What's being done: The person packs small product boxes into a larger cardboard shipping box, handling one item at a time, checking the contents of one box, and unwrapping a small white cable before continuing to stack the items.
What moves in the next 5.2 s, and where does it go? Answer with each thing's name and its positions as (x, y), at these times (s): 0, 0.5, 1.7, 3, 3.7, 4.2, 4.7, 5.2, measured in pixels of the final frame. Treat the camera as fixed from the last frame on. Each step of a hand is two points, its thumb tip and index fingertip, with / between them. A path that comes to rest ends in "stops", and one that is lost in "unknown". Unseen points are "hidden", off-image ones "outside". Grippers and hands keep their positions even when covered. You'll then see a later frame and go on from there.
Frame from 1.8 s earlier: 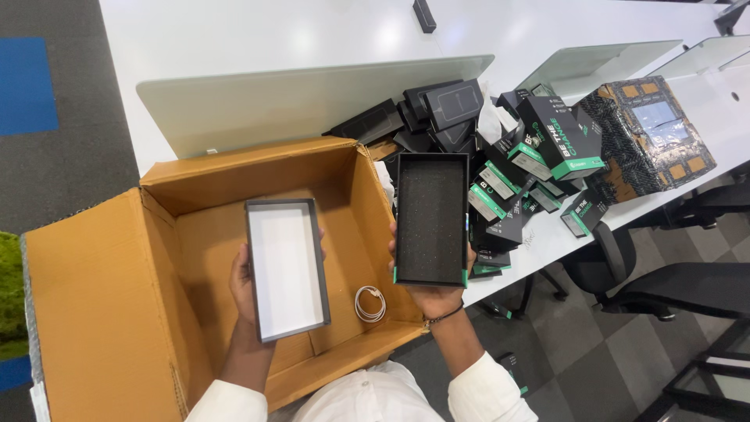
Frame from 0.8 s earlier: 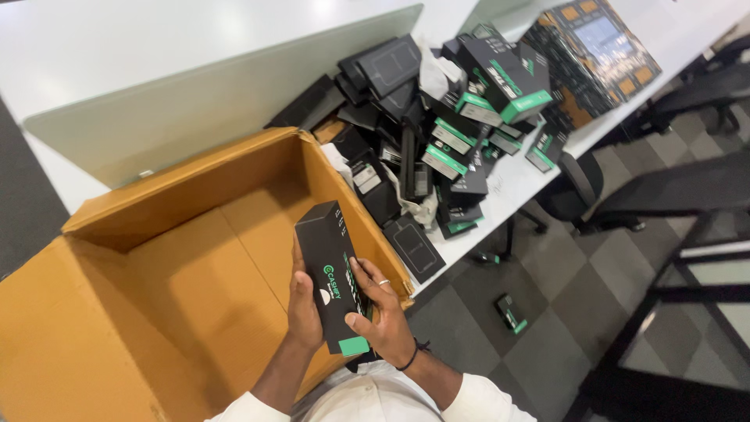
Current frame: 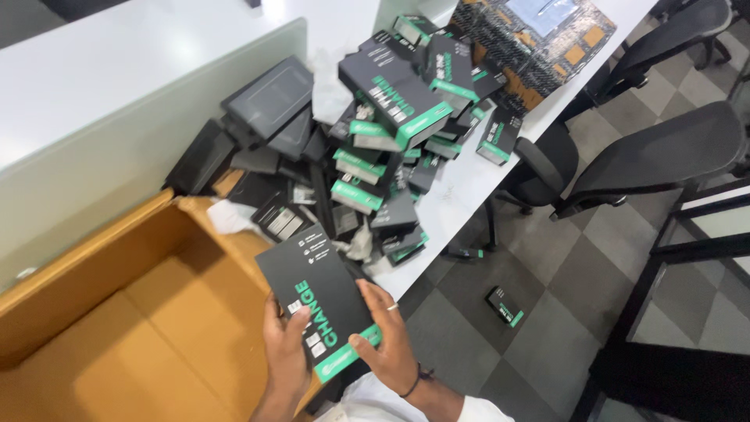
black and green product box (foam-lined lid): (319, 302) (477, 224) (432, 79) stops
black and green product box: (395, 94) (395, 94) (395, 94) (376, 105) (229, 279) (195, 296) (207, 326) (77, 379)
left hand: (306, 312)/(293, 285) (354, 257)/(364, 236) (296, 260)/(313, 246) (242, 320)/(256, 297) outside outside (249, 419)/(223, 407) (75, 408)/(61, 389)
right hand: (349, 336)/(363, 284) (503, 255)/(493, 257) (462, 86)/(443, 108) (427, 126)/(423, 123) (293, 280)/(281, 264) (259, 285)/(249, 274) (256, 314)/(252, 302) (237, 343)/(235, 340)

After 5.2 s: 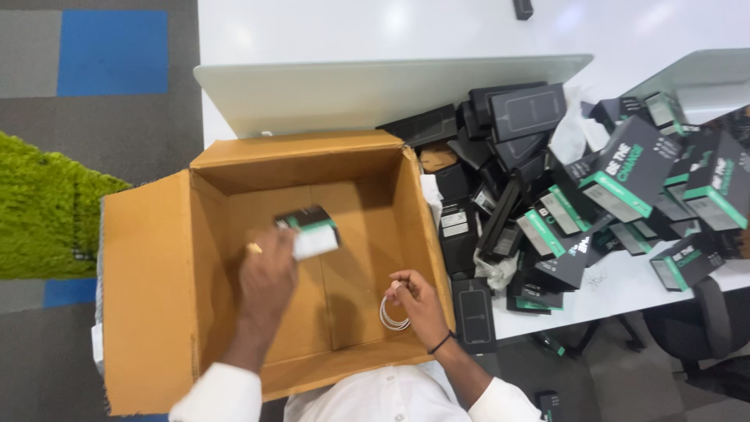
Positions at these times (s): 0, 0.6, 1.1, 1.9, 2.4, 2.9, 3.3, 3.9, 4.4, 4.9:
black and green product box: (307, 232) (240, 179) (228, 174) stops
coiled white cable: (394, 312) (394, 312) (366, 317) (452, 308) (444, 345) (431, 273) (393, 276) (418, 277) (382, 298) hidden
white paper pouch: (431, 193) (431, 193) (431, 193) (440, 185) (446, 179) (377, 227) (361, 288) (378, 282) (374, 292) (361, 276)
left hand: (290, 250)/(292, 231) (219, 181)/(217, 159) (224, 190)/(193, 150) (437, 191)/(440, 171) (437, 169)/(435, 165) (352, 251)/(347, 239) (364, 278)/(352, 254) (366, 292)/(358, 265) (359, 277)/(359, 280) (360, 282)/(361, 283)
right hand: (396, 282)/(391, 277) (389, 300)/(389, 286) (366, 318)/(365, 311) (438, 291)/(453, 289) (424, 337)/(411, 328) (430, 262)/(422, 254) (373, 299)/(377, 285) (410, 272)/(413, 262) (410, 288)/(404, 282) (385, 294)/(369, 290)

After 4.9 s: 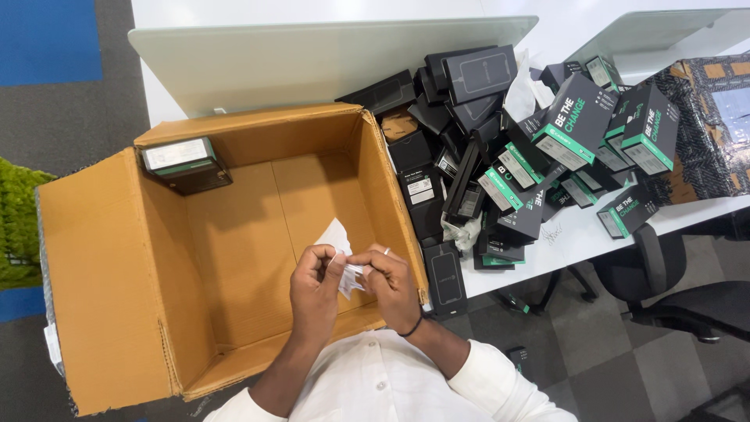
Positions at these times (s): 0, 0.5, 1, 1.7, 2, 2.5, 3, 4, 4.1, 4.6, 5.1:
white paper pouch: (341, 253) (301, 227) (319, 219) (337, 247) (332, 244) (342, 251) (357, 263) (353, 268) (352, 271) (358, 266) (367, 268)
left hand: (341, 256)/(341, 258) (346, 258)/(350, 258) (344, 260)/(346, 263) (328, 255)/(331, 256) (339, 260)/(342, 262) (363, 269)/(366, 269) (347, 264)/(349, 264) (366, 287)/(358, 255) (355, 278)/(357, 259) (342, 276)/(356, 259) (351, 279)/(338, 276)
right hand: (367, 267)/(350, 265) (350, 263)/(353, 258) (348, 273)/(346, 267) (353, 284)/(351, 264) (354, 268)/(363, 259) (364, 268)/(369, 269) (368, 272)/(374, 254) (389, 254)/(382, 235) (397, 245)/(394, 229) (373, 257)/(372, 257) (383, 263)/(384, 256)

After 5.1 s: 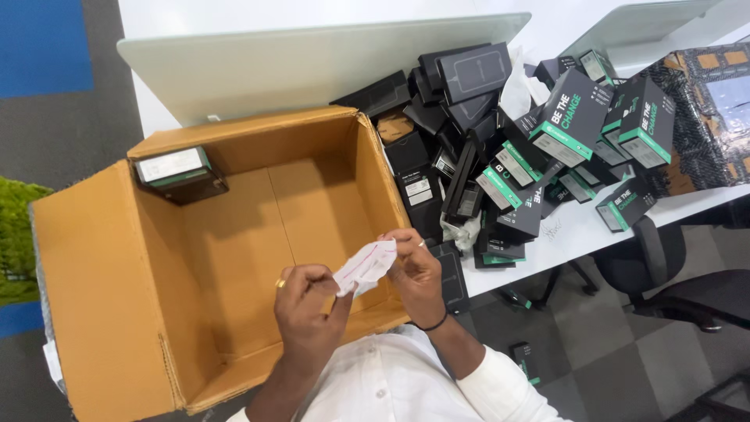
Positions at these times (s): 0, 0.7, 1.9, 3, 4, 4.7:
white paper pouch: (366, 267) (339, 286) (364, 270) (335, 297) (354, 306) (413, 290)
left hand: (349, 281)/(336, 278) (327, 265)/(328, 257) (384, 302)/(367, 256) (342, 291)/(336, 294) (347, 294)/(341, 293) (408, 298)/(399, 279)
right hand: (381, 263)/(382, 256) (352, 284)/(350, 280) (373, 256)/(373, 250) (339, 291)/(334, 277) (356, 309)/(356, 295) (413, 285)/(412, 279)

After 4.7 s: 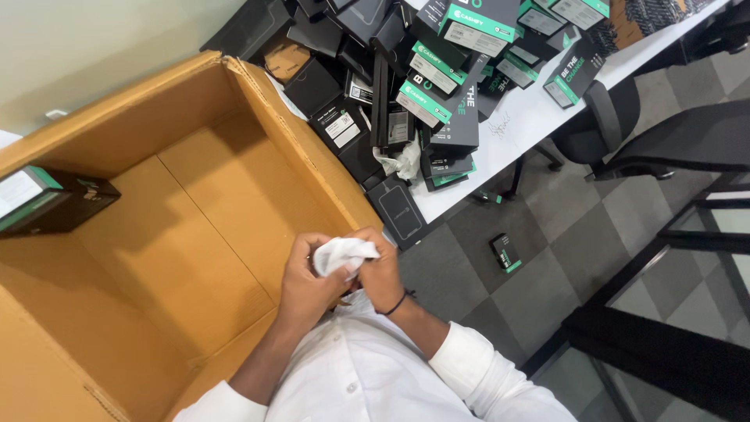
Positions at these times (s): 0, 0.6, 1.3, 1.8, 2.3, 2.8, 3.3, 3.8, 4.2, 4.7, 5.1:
black and green product box: (483, 19) (483, 19) (483, 19) outside outside (145, 284) (71, 228) (33, 208) (53, 209) (47, 203) (50, 202)
white paper pouch: (343, 256) (502, 179) (494, 142) hidden hidden hidden hidden hidden hidden hidden hidden
left hand: (342, 264)/(327, 247) (304, 245)/(296, 232) (305, 240)/(301, 231) (295, 243)/(290, 233) (250, 276)/(243, 264) (197, 294)/(148, 268) (106, 244)/(56, 241) (114, 222)/(71, 224) (120, 227)/(88, 227) (106, 227)/(86, 228) (104, 228)/(92, 226)
right hand: (349, 248)/(345, 241) (497, 185)/(498, 176) (518, 134)/(525, 126) (446, 4)/outside (507, 30)/outside (145, 312)/(139, 273) (103, 233)/(79, 208) (87, 204)/(67, 175) (108, 215)/(102, 178) (108, 208)/(94, 171) (126, 211)/(102, 167)

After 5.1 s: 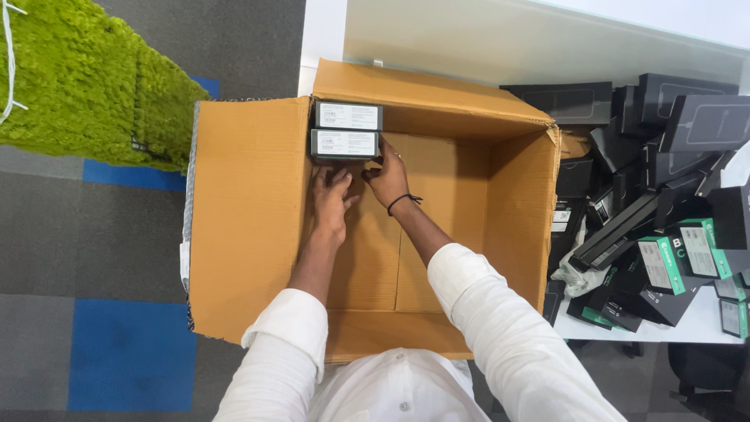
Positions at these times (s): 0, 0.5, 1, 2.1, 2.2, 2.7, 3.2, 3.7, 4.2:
black and green product box: (732, 216) (732, 216) (732, 216) outside outside (529, 288) (408, 269) (347, 178) (356, 175)
left hand: (348, 178)/(326, 163) (359, 216)/(348, 202) (370, 293)/(371, 281) (391, 297)/(392, 286) (391, 297)/(393, 286) (476, 360)/(449, 292) (385, 286)/(394, 266) (367, 256)/(333, 214) (372, 222)/(338, 189)
right hand: (364, 172)/(375, 131) (389, 223)/(399, 182) (635, 260)/(653, 246) (749, 208)/outside outside (474, 307)/(574, 282) (406, 278)/(421, 234) (359, 189)/(370, 164) (367, 189)/(381, 167)

